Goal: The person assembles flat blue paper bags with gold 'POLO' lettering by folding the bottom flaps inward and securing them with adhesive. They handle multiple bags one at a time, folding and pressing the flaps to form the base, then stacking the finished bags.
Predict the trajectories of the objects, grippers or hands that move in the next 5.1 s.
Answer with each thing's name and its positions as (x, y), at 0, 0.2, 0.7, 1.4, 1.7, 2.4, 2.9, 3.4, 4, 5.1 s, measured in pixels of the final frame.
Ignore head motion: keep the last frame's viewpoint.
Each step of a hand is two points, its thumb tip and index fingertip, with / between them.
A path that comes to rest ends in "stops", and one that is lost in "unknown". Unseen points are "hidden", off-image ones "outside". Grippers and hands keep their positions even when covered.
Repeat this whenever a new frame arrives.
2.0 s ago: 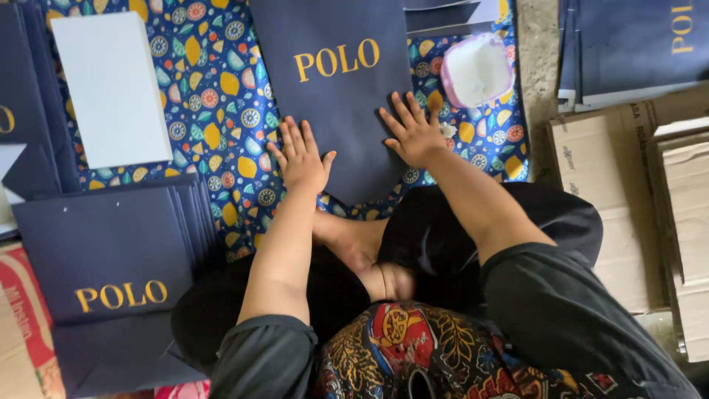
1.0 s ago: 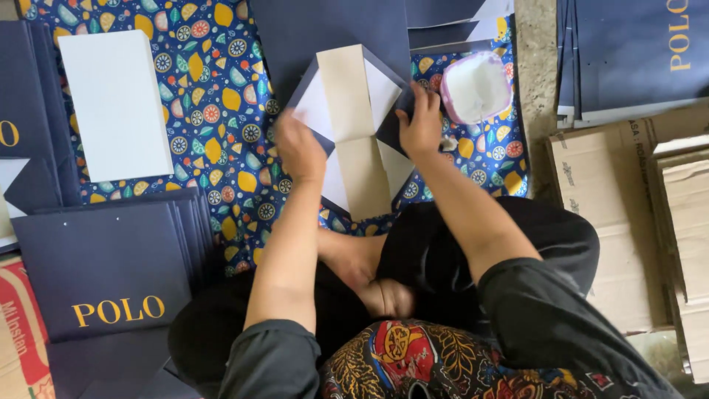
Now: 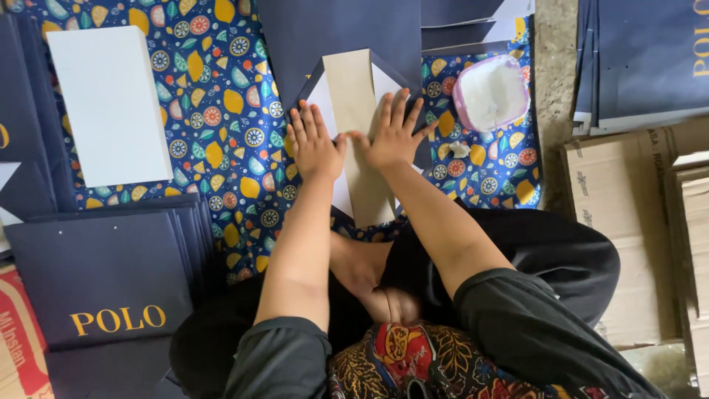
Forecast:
navy POLO paper bag: (349, 89) (347, 87) (346, 83) (349, 84) (349, 85) (349, 87) (353, 90) (346, 90) (350, 86) (347, 68)
left hand: (344, 135)/(312, 107) (352, 134)/(311, 105) (351, 132)/(303, 104) (353, 136)/(306, 105) (354, 134)/(305, 106) (343, 172)/(318, 144) (342, 168)/(315, 143) (343, 187)/(341, 160) (339, 215)/(342, 176) (326, 153)/(317, 155)
right hand: (354, 131)/(390, 94) (372, 120)/(389, 93) (354, 129)/(381, 92) (376, 121)/(382, 84) (398, 141)/(401, 109) (395, 163)/(394, 127) (396, 182)/(398, 143) (403, 182)/(392, 157) (411, 196)/(391, 166) (394, 135)/(401, 138)

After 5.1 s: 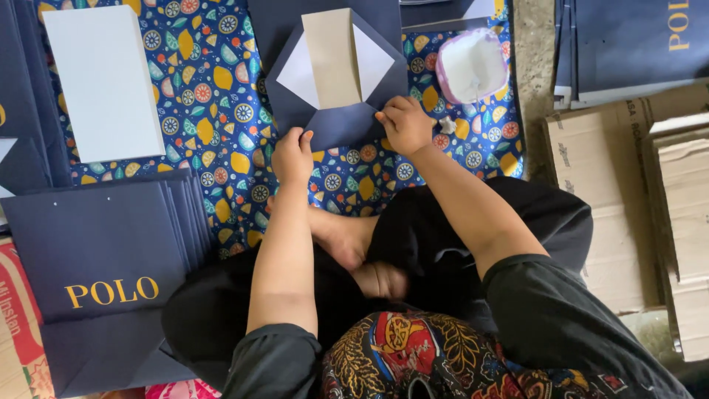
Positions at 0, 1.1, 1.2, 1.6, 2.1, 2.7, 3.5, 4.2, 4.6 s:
left hand: (311, 131)/(303, 134) (348, 138)/(321, 111) (350, 137)/(316, 110) (352, 136)/(316, 108) (352, 137)/(316, 109) (351, 134)/(314, 107) (351, 139)/(301, 111) (336, 138)/(300, 108) (286, 140)/(233, 146)
right hand: (377, 112)/(384, 116) (369, 111)/(377, 102) (369, 109)/(380, 103) (369, 108)/(361, 96) (358, 127)/(359, 98) (389, 139)/(388, 119) (376, 146)/(381, 118) (340, 139)/(355, 98) (344, 138)/(357, 99)

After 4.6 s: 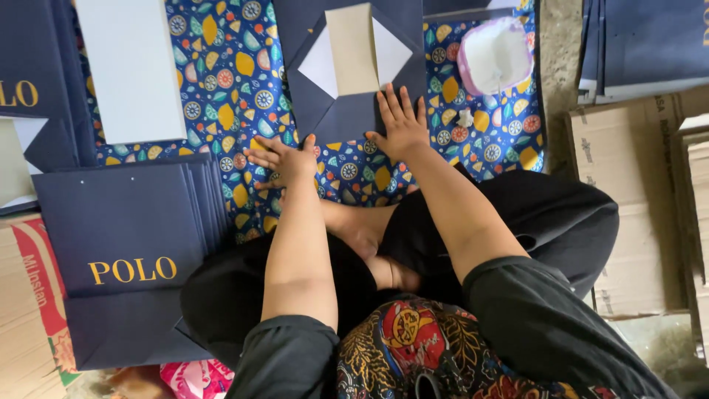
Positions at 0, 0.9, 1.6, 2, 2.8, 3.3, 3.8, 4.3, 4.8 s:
navy POLO paper bag: (351, 44) (354, 25) (353, 43) (352, 47) (357, 49) (359, 54) (362, 60) (355, 58) (349, 58)
left hand: (309, 132)/(256, 137) (320, 82)/(316, 46) (335, 114)/(323, 91) (334, 116)/(323, 90) (346, 133)/(334, 108) (358, 149)/(342, 126) (353, 139)/(352, 119) (355, 140)/(322, 109) (354, 138)/(335, 103)
right hand: (366, 132)/(380, 93) (405, 78)/(416, 48) (409, 85)/(415, 76) (410, 79)/(417, 70) (416, 91)/(413, 80) (422, 111)/(413, 99) (345, 129)/(343, 92) (406, 116)/(422, 77) (384, 133)/(389, 96)

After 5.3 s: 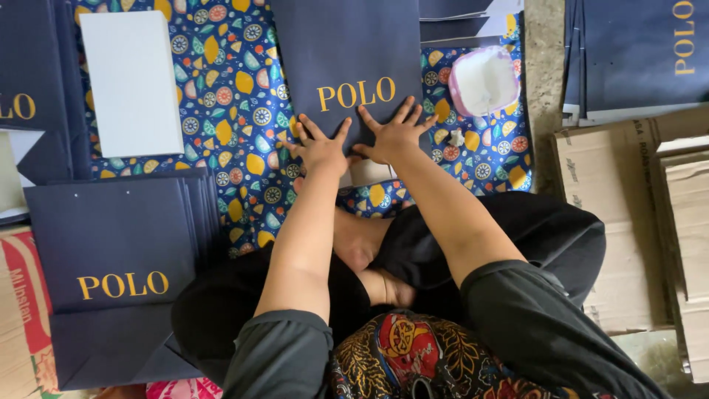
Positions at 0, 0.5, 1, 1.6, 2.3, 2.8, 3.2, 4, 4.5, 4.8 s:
navy POLO paper bag: (352, 80) (357, 76) (354, 79) (359, 84) (366, 70) (365, 69) (397, 74) stops
white rectangular cardboard insert: (131, 83) (131, 83) (131, 83) (131, 83) (131, 83) (131, 83) (131, 83) (157, 75) (141, 67) (126, 60)
left hand: (357, 157)/(346, 117) (360, 153)/(318, 117) (355, 149)/(317, 116) (309, 149)/(313, 148) (359, 146)/(331, 113) (349, 145)/(318, 111) (200, 130)/(175, 120) (153, 131)/(149, 129) (145, 130)/(149, 130) (148, 131)/(136, 127)
right hand: (355, 150)/(363, 107) (381, 131)/(379, 106) (383, 150)/(396, 103) (408, 144)/(418, 120) (389, 146)/(409, 98) (391, 146)/(410, 98) (335, 107)/(332, 96) (204, 138)/(233, 116) (191, 131)/(210, 122) (201, 123)/(206, 120)

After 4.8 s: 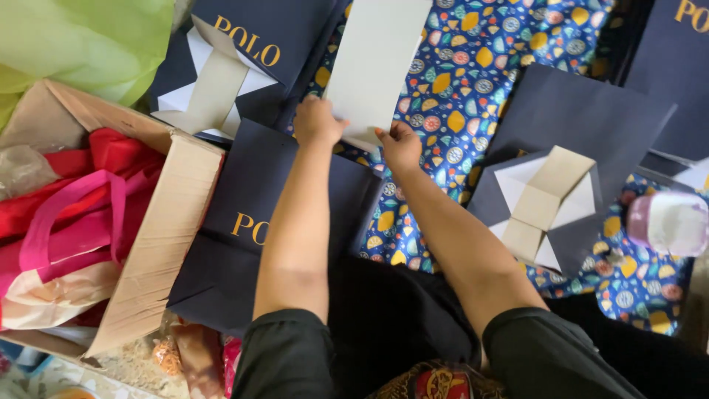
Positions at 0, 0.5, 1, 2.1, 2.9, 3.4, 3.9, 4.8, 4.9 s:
navy POLO paper bag: (563, 166) (563, 166) (547, 160) (513, 160) (512, 165) (512, 162) (518, 158) stops
white rectangular cardboard insert: (374, 61) (488, 211) (491, 188) (501, 208) (496, 209) stops
left hand: (337, 117)/(326, 109) (427, 158)/(435, 165) (437, 185)/(434, 144) (460, 201)/(459, 171) (459, 208)/(456, 178) (460, 205)/(455, 176) (466, 206)/(472, 195) (460, 200)/(449, 173) (454, 194)/(444, 173)
right hand: (376, 130)/(381, 130) (527, 235)/(529, 243) (561, 251)/(586, 234) (554, 235)/(577, 210) (558, 236)/(579, 209) (543, 236)/(568, 210) (516, 250)/(554, 219) stops

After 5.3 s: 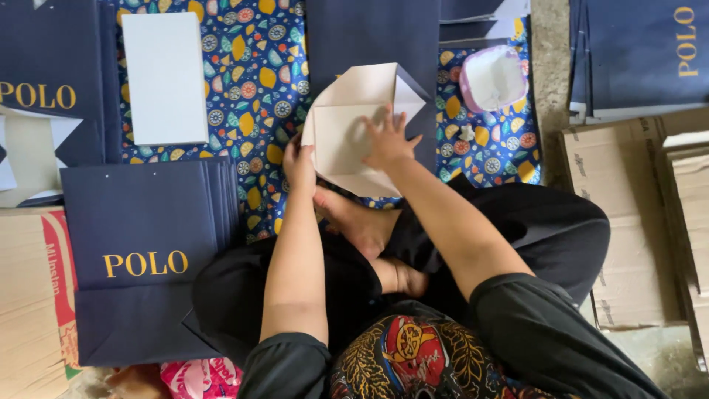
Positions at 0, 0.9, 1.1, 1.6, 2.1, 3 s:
left hand: (313, 143)/(300, 130) (327, 144)/(308, 132) (327, 144)/(304, 132) (334, 164)/(310, 156) (338, 161)/(315, 148) (336, 155)/(315, 146)
right hand: (362, 163)/(366, 117) (363, 137)/(364, 113) (455, 115)/(458, 94) (488, 118)/(494, 103) (532, 82)/(535, 84) (571, 86)/(547, 102)

